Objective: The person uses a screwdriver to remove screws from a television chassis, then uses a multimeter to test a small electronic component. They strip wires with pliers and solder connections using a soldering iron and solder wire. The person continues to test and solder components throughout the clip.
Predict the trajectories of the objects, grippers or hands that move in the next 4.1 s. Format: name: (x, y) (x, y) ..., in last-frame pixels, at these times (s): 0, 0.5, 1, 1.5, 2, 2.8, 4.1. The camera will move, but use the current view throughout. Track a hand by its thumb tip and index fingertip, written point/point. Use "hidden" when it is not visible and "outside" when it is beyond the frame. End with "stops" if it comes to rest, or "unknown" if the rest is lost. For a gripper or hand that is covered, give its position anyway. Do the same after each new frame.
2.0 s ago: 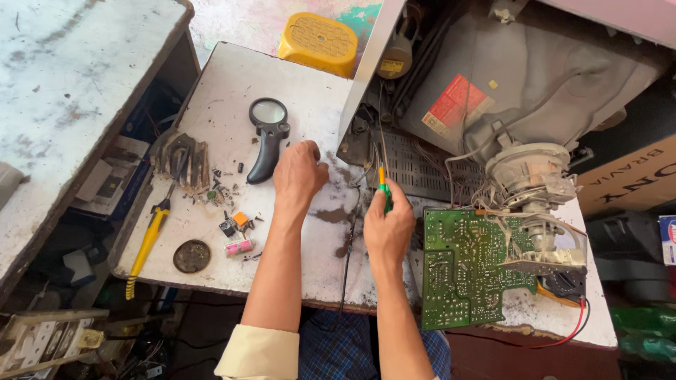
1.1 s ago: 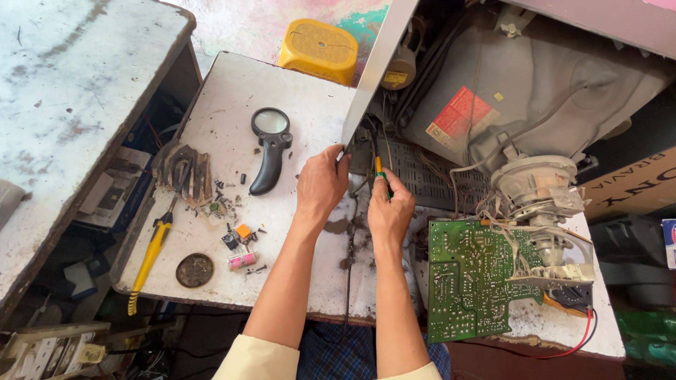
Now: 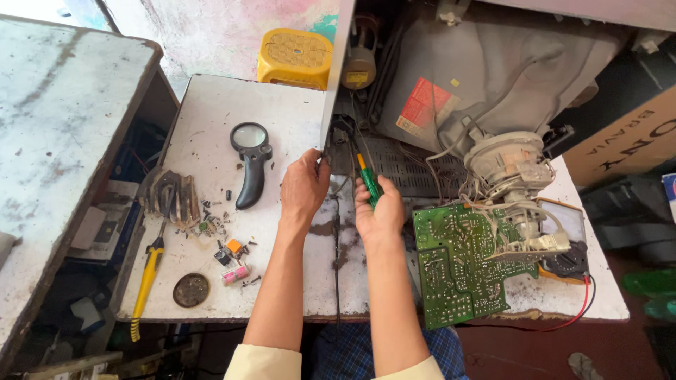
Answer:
green and yellow screwdriver: (365, 173) (356, 165) (362, 169) (358, 167) (349, 184) (343, 190) (350, 184)
left hand: (324, 161)/(322, 160) (323, 160)/(321, 159) (323, 160)/(321, 160) (325, 156)/(318, 164) (352, 160)/(341, 164) (344, 160)/(339, 157) (348, 156)/(340, 159)
right hand: (380, 175)/(369, 175) (352, 178)/(361, 167) (360, 170)/(367, 166) (363, 170)/(355, 172) (345, 185)/(353, 169) (336, 190)/(339, 184) (343, 196)/(358, 188)

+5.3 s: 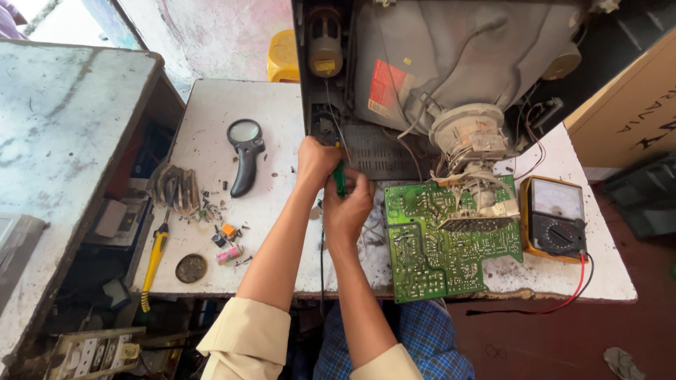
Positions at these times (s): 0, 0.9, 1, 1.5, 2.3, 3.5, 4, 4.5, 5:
green and yellow screwdriver: (339, 173) (341, 166) (342, 168) (342, 163) (341, 170) (377, 283) (379, 289) (367, 250) (390, 279)
left hand: (341, 152)/(333, 155) (340, 148)/(345, 147) (345, 149)/(338, 155) (345, 148)/(341, 152) (343, 146)/(344, 152) (330, 138)/(334, 143) (324, 136)/(323, 131) (328, 147)/(332, 149) (335, 139)/(341, 138)
right hand: (331, 176)/(344, 172) (348, 173)/(338, 176) (336, 169)/(349, 166) (344, 168)/(343, 166) (345, 178)/(343, 179) (380, 292)/(375, 280) (381, 298)/(378, 281) (366, 272)/(366, 246) (393, 302)/(394, 274)

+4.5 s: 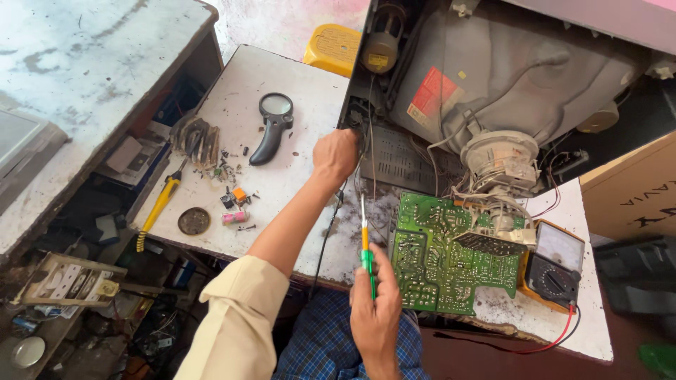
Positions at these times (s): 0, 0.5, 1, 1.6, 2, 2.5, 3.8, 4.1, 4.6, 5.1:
green and yellow screwdriver: (365, 249) (378, 284) (363, 260) (308, 281) (360, 274) (336, 312) (342, 177) (347, 158) (346, 152) (345, 151)
left hand: (350, 143)/(352, 146) (357, 137)/(363, 138) (299, 173)/(300, 167) (248, 178)/(259, 185) (289, 258)/(317, 249) (307, 309)/(317, 290) (340, 155)/(345, 161) (350, 142)/(354, 145) (348, 139)/(351, 149) (345, 140)/(347, 152)
right hand: (359, 271)/(365, 245) (376, 306)/(383, 280) (368, 282)/(366, 258) (304, 290)/(308, 268) (350, 279)/(371, 262) (335, 321)/(335, 308) (342, 181)/(333, 180) (347, 157)/(340, 158) (346, 155)/(345, 151) (344, 152)/(339, 153)

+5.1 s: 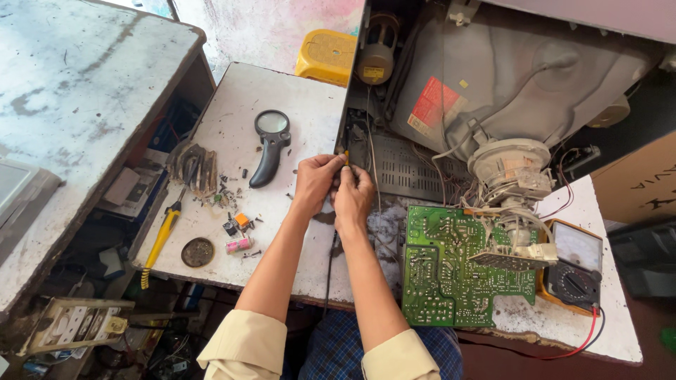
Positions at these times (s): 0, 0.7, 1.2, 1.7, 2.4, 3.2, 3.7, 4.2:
green and yellow screwdriver: (346, 163) (347, 162) (344, 161) (345, 173) (347, 176) (343, 183) (343, 183) (349, 183)
left hand: (346, 152)/(348, 164) (345, 149)/(340, 159) (343, 124)/(341, 86) (345, 133)/(339, 101) (332, 158)/(331, 160) (349, 158)/(341, 168) (351, 156)/(347, 165) (350, 160)/(347, 166)
right hand: (345, 163)/(340, 164) (345, 163)/(348, 167) (339, 156)/(336, 156) (338, 172)/(346, 165) (342, 181)/(351, 172) (338, 182)/(352, 172) (335, 189)/(352, 176) (343, 189)/(359, 179)

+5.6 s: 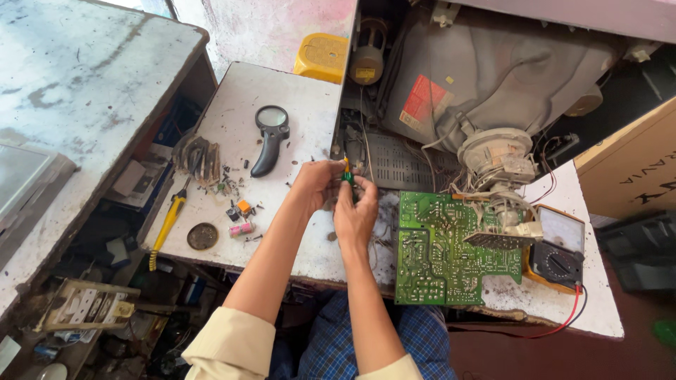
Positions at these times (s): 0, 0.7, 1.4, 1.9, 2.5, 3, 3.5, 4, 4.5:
green and yellow screwdriver: (346, 174) (364, 224) (395, 265) (363, 280) (355, 293) (406, 319) (347, 185) (342, 197) (342, 197)
small switch circuit board with wires: hidden hidden hidden hidden (349, 133) (314, 163) (259, 238) (290, 289) (311, 335)
left hand: (344, 160)/(352, 164) (348, 176)/(343, 169) (352, 145)/(354, 149) (288, 182)/(290, 185) (362, 150)/(357, 151) (314, 200)/(308, 203) (276, 276)/(278, 278) (288, 321)/(294, 318) outside
right hand: (345, 181)/(352, 179) (364, 238)/(372, 224) (396, 285)/(405, 269) (367, 302)/(373, 282) (356, 313)/(363, 292) (408, 342)/(413, 323) (344, 201)/(350, 185) (310, 289)/(301, 267) (328, 323)/(330, 316)

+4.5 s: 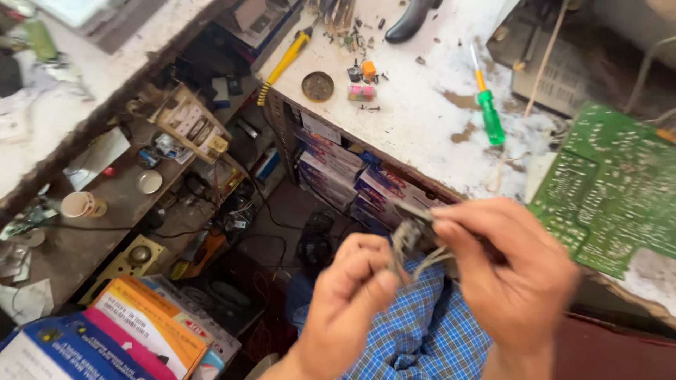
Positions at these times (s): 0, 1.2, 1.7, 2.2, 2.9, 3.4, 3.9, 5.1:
small switch circuit board with wires: (413, 225) (395, 220) (372, 200) (407, 226) (356, 194) (369, 145) hidden (605, 268)
red multimeter probe with lead: outside outside outside outside outside (608, 366) outside outside
left hand: (390, 283)/(396, 286) (379, 217)/(399, 200) (352, 207)/(369, 188) (385, 236)/(402, 214) (345, 187)/(357, 175) (360, 146)/(367, 128) unknown
right hand: (444, 218)/(452, 210) (419, 228)/(422, 223) (478, 232)/(473, 249) (483, 285)/(476, 281) (638, 355)/(579, 308) outside outside (641, 280)/(611, 271)

